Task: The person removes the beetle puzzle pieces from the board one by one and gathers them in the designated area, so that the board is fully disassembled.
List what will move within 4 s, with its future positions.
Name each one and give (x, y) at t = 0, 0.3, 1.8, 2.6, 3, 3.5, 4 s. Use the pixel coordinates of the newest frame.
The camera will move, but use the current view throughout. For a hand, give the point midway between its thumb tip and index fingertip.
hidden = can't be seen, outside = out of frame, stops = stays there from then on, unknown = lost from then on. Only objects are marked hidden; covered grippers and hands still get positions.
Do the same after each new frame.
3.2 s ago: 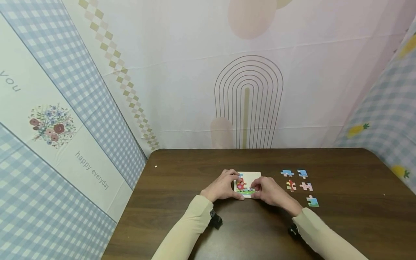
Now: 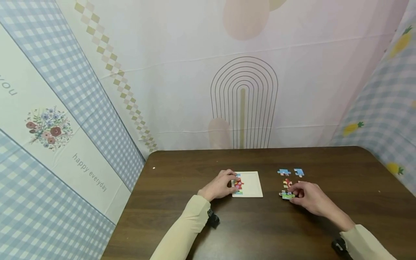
right hand: (290, 197) (294, 198) (262, 191) (243, 197) (244, 194) (244, 193) (243, 190)

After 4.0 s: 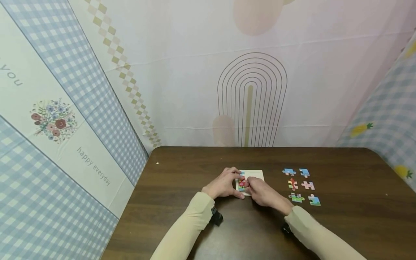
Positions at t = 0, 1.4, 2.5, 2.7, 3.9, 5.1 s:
red, green and blue corner puzzle piece: (242, 187) (243, 180) (245, 188) (250, 189) (277, 195) (277, 195)
right hand: (246, 188) (246, 181) (250, 190) (255, 190) (282, 199) (278, 196)

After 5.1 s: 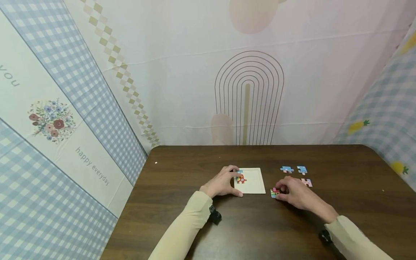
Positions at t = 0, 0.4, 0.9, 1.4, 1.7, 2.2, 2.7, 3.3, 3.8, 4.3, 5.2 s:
red and yellow beetle puzzle piece: (241, 180) (241, 180) (241, 180) (241, 180) (241, 180) (242, 178) (242, 178) (263, 178) (274, 180) (274, 181) hidden
right hand: (276, 193) (261, 184) (247, 180) (247, 180) (247, 180) (246, 178) (247, 179) (267, 179) (278, 181) (279, 181) (251, 176)

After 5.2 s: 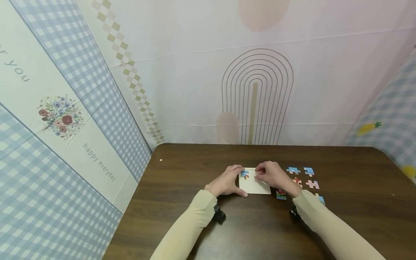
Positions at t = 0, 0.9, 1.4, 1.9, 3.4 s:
blue sky corner puzzle piece: (245, 173) (245, 174) (245, 175) (253, 173) (280, 171)
right hand: (257, 175) (248, 176) (249, 176) (257, 174) (284, 172)

